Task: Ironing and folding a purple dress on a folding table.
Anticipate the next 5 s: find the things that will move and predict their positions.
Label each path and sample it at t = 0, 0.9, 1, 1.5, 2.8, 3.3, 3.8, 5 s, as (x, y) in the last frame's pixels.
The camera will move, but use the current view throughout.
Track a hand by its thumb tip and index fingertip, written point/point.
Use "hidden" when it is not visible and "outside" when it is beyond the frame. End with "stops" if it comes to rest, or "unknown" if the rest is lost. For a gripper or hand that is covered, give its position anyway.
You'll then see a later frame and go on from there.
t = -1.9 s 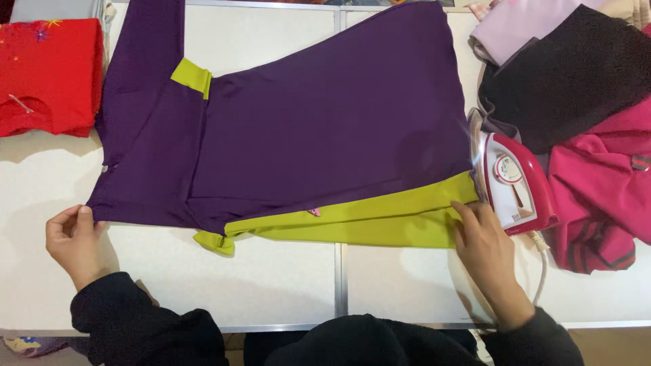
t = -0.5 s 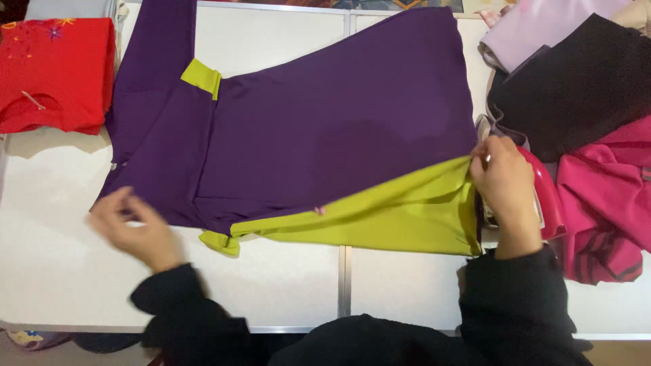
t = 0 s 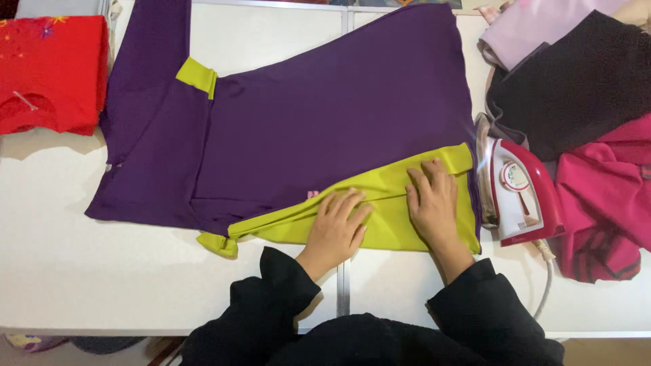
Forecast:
red and white iron: (519, 190) (546, 227) stops
left hand: (365, 227)/(370, 209) (372, 225)/(373, 191) (378, 220)/(373, 189) (391, 235)/(396, 216) (423, 271)/(441, 246) (423, 276)/(443, 250) (424, 277)/(439, 253) (346, 191)/(334, 185)
right hand: (408, 185)/(411, 169) (518, 222)/(517, 212) (477, 220)/(485, 211) (465, 226)/(482, 213) (489, 145)/(494, 138) (466, 156)/(471, 149) (471, 136)/(479, 127) (471, 136)/(477, 128)

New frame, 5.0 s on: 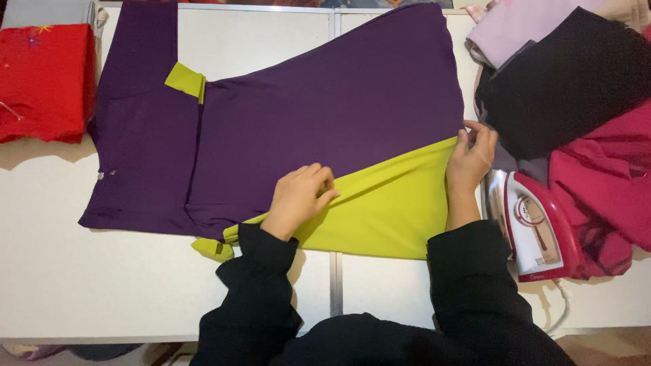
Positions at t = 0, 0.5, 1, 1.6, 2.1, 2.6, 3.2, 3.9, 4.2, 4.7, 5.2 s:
left hand: (337, 191)/(325, 185) (314, 183)/(309, 182) (358, 214)/(361, 191) (193, 194)/(180, 172) (100, 227)/(88, 226) (145, 121)/(128, 106) (168, 109)/(157, 103) (158, 227)/(152, 209) (110, 232)/(110, 218) (91, 236)/(89, 228) (88, 238)/(85, 236)
right hand: (461, 132)/(466, 125) (458, 132)/(465, 125) (410, 156)/(418, 137) (346, 185)/(356, 159) (346, 184)/(353, 160) stops

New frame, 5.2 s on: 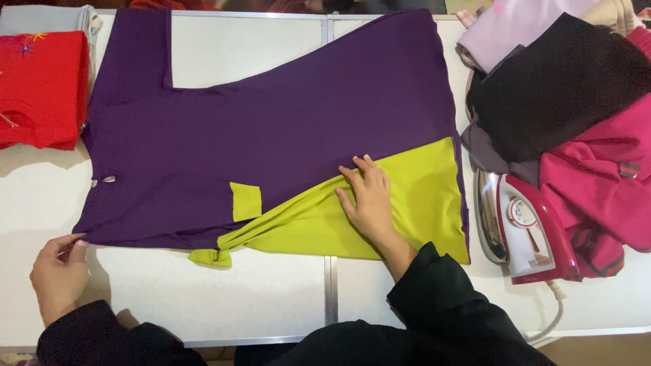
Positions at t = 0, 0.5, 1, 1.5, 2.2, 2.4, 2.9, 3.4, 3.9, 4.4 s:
purple dress with lime-green trim: (284, 162) (284, 163) (282, 167) (287, 179) (287, 186) (287, 187) (290, 187) (288, 201) (289, 211) (287, 213)
left hand: (78, 247)/(76, 244) (83, 245)/(73, 250) (82, 254)/(75, 259) (84, 266)/(80, 269) (97, 118)/(82, 108) (136, 71)/(121, 47) (155, 72)/(146, 70) (93, 196)/(94, 190) (61, 256)/(71, 241) (106, 303)/(80, 307)
right hand: (338, 189)/(342, 168) (338, 190)/(342, 168) (350, 197)/(355, 170) (414, 244)/(429, 210) (438, 139)/(443, 99) (413, 70)/(422, 43) (422, 66)/(435, 55) (485, 129)/(490, 118) (497, 223)/(500, 211) (464, 246)/(467, 220)

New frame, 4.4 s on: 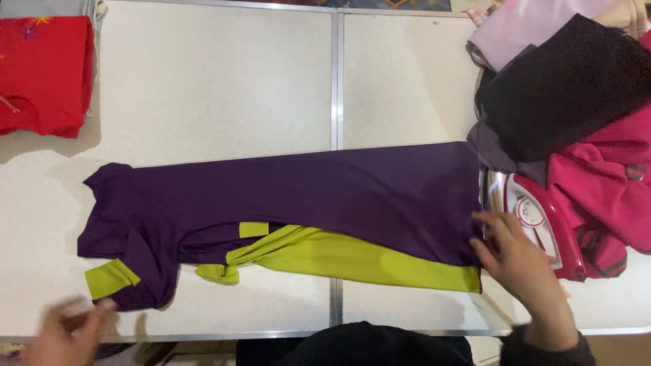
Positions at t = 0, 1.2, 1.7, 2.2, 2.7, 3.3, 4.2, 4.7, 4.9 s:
left hand: (104, 300)/(77, 304) (97, 182)/(102, 174) (87, 168)/(75, 166) (84, 168)/(75, 154) (107, 152)/(99, 139) (193, 163)/(148, 142) (116, 294)/(75, 288) (60, 311)/(59, 304) (154, 252)/(150, 235)
right hand: (469, 247)/(473, 222) (462, 148)/(461, 142) (463, 148)/(464, 137) (464, 146)/(466, 137) (469, 142)/(465, 134) (431, 157)/(440, 135) (404, 172)/(421, 142) stops

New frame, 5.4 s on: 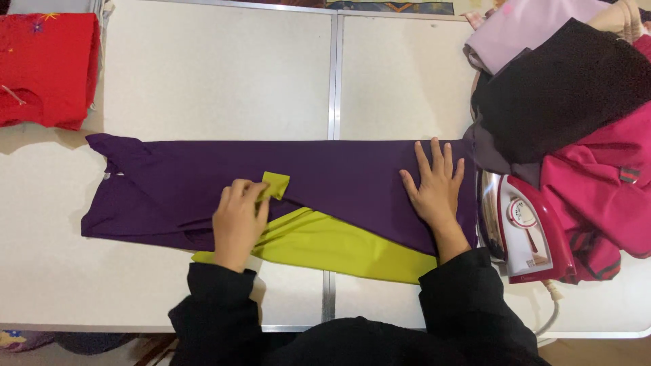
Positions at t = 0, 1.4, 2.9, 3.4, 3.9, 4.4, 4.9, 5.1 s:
red and white iron: (522, 225) (522, 225) (522, 225) (522, 225) (516, 237) (372, 222) (411, 191) (452, 200)
left hand: (267, 199)/(263, 180) (123, 143)/(117, 142) (207, 168)/(161, 152) (337, 200)/(314, 159) (341, 205)/(324, 164) (260, 164)/(246, 142) (322, 187)/(310, 156) (326, 191)/(312, 156)
right hand: (402, 173)/(419, 144) (295, 184)/(300, 169) (283, 185)/(282, 174) (471, 179)/(496, 158) (530, 235)/(549, 206) (384, 230)/(373, 185) (419, 192)/(419, 156) (465, 195)/(471, 166)

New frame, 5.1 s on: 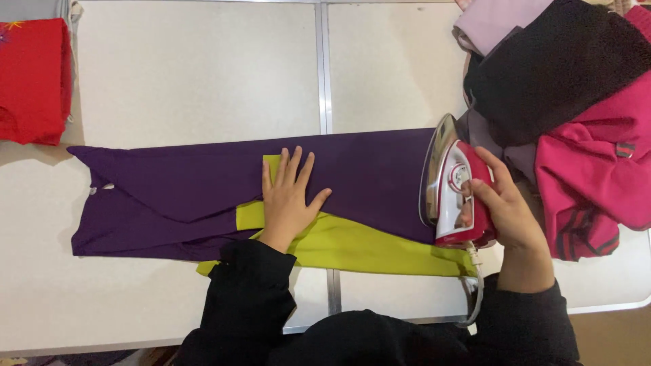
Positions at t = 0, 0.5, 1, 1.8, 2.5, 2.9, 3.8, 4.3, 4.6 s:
purple dress with lime-green trim: (284, 201) (284, 201) (284, 201) (284, 201) (284, 201) (284, 201) (284, 201) (298, 212) (311, 215)
red and white iron: (458, 189) (340, 224) (462, 195) (391, 203) (360, 219) (348, 215) (508, 225) (532, 232) (532, 232)
left hand: (329, 189)/(311, 154) (314, 181)/(285, 144) (323, 187)/(305, 152) (318, 181)/(288, 146) (317, 180)/(292, 147) (318, 182)/(299, 149) (333, 196)/(315, 156) (352, 208)/(336, 162) (367, 254)/(368, 204)
right hand: (470, 183)/(474, 152) (342, 238)/(329, 197) (476, 191)/(480, 159) (397, 203)/(397, 163) (368, 238)/(364, 184) (352, 230)/(341, 183) (519, 226)/(520, 191) (504, 219)/(521, 182) (304, 229)/(273, 215)

